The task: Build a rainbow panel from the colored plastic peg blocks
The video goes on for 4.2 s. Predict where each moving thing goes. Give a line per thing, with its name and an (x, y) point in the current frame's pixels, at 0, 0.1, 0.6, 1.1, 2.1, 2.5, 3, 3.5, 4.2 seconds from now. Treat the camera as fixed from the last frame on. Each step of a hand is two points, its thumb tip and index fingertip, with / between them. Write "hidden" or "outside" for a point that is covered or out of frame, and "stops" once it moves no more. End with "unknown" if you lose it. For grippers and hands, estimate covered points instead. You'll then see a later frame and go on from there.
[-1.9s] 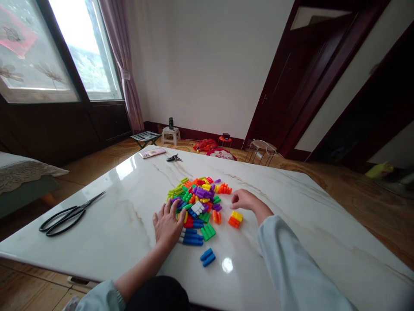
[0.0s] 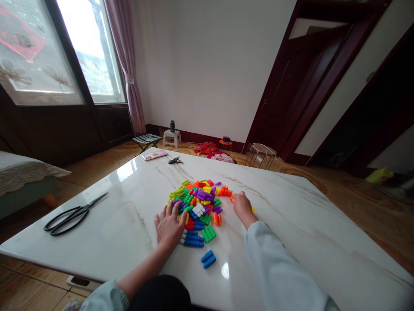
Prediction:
orange peg block: (232, 200) (230, 201) (224, 195) (224, 196) hidden hidden hidden hidden hidden
yellow peg block: (253, 209) (253, 209) (253, 209) (248, 219) (198, 200) stops
orange peg block: (217, 219) (217, 219) (217, 219) (217, 219) (217, 222) (229, 202) (222, 196) (233, 198) (233, 194)
right hand: (235, 200)/(232, 199) (234, 200)/(230, 198) (228, 195)/(225, 195) (242, 215)/(242, 211) (214, 222)/(221, 220) (228, 208)/(229, 205) (224, 199)/(222, 198) (237, 200)/(235, 197) (234, 197)/(232, 194)

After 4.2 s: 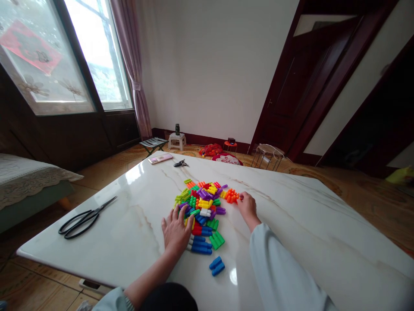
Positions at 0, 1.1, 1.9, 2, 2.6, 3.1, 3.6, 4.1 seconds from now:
orange peg block: hidden (197, 201) (237, 208) (234, 207) (229, 202) stops
white peg block: (205, 213) (207, 225) stops
right hand: (241, 200)/(239, 197) (193, 203)/(197, 202) (242, 207)/(237, 206) (240, 207)/(235, 206) (229, 203)/(229, 206) (199, 225)/(199, 224) (201, 227)/(200, 225) (198, 230)/(196, 224)

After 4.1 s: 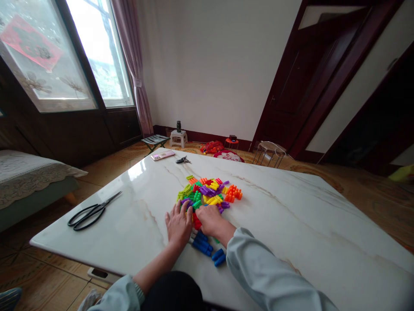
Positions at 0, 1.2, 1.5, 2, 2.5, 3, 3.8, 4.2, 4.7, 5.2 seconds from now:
orange peg block: hidden (194, 181) (192, 180) (190, 181) (245, 203) (250, 207) (241, 203) (238, 200) (237, 197) hidden
orange peg block: hidden (199, 172) (197, 172) (193, 174) (253, 204) (256, 213) (261, 228) stops
right hand: (201, 224)/(199, 218) (200, 176)/(200, 174) (188, 183)/(192, 177) (191, 179)/(193, 178) (252, 206)/(249, 205) (249, 210)/(254, 219) (245, 201)/(247, 201) (245, 201)/(245, 200) (234, 207)/(227, 201) (244, 207)/(238, 206)

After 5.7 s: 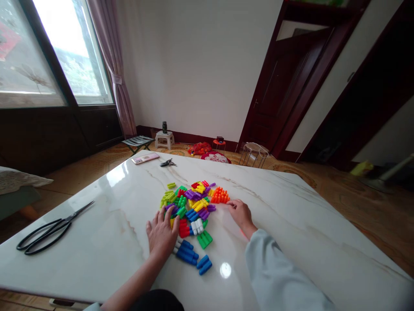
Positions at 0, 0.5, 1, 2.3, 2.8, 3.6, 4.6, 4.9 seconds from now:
orange peg block: (246, 232) (246, 233) (216, 212) (217, 206) (216, 202) stops
right hand: (231, 204)/(227, 204) (244, 237)/(245, 227) (210, 215)/(213, 216) (223, 209)/(222, 212) (221, 214)/(215, 208) (221, 226)/(216, 216) stops

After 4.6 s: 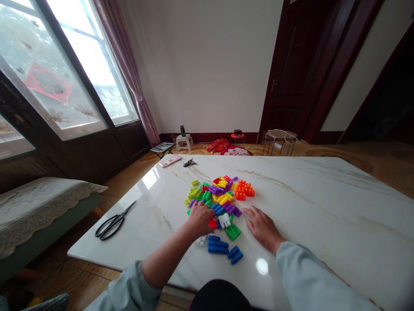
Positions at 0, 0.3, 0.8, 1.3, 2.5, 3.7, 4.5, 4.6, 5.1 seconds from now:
red peg block: (213, 224) (212, 224) (208, 214) (205, 202) (209, 213) stops
blue peg block: (217, 222) (218, 223) (216, 213) (214, 202) (219, 202) (218, 201) hidden hidden hidden
left hand: (213, 230)/(214, 219) (214, 230)/(216, 220) (208, 217)/(212, 208) (209, 205)/(210, 198) (204, 213)/(209, 206) (207, 237)/(210, 224) (229, 199)/(229, 186) (227, 198)/(227, 188) (219, 202)/(218, 203)
right hand: (248, 219)/(243, 210) (248, 219)/(242, 210) (248, 219)/(243, 210) (248, 219)/(242, 210) (220, 201)/(217, 199) (242, 234)/(244, 235) (244, 221)/(243, 224) stops

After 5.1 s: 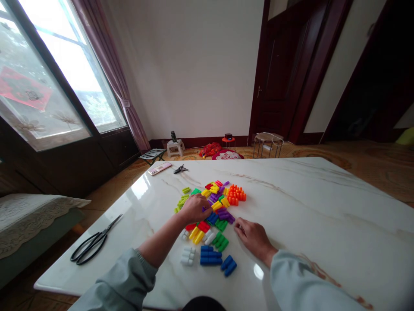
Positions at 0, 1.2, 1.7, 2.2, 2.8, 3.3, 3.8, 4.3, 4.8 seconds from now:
orange peg block: hidden (220, 211) (234, 227) (248, 215) (246, 216) (246, 216) (247, 222) (248, 209) (247, 199)
left hand: (210, 209)/(210, 211) (219, 215)/(223, 206) (232, 229)/(241, 224) (245, 228)/(240, 216) (227, 278)/(231, 243) (218, 284)/(228, 253) stops
right hand: (238, 227)/(236, 230) (238, 227)/(236, 229) (235, 228)/(233, 214) (250, 217)/(250, 216) (245, 218)/(244, 211) (244, 217)/(244, 212) (252, 222)/(245, 219) (250, 210)/(246, 208) (248, 202)/(246, 198)

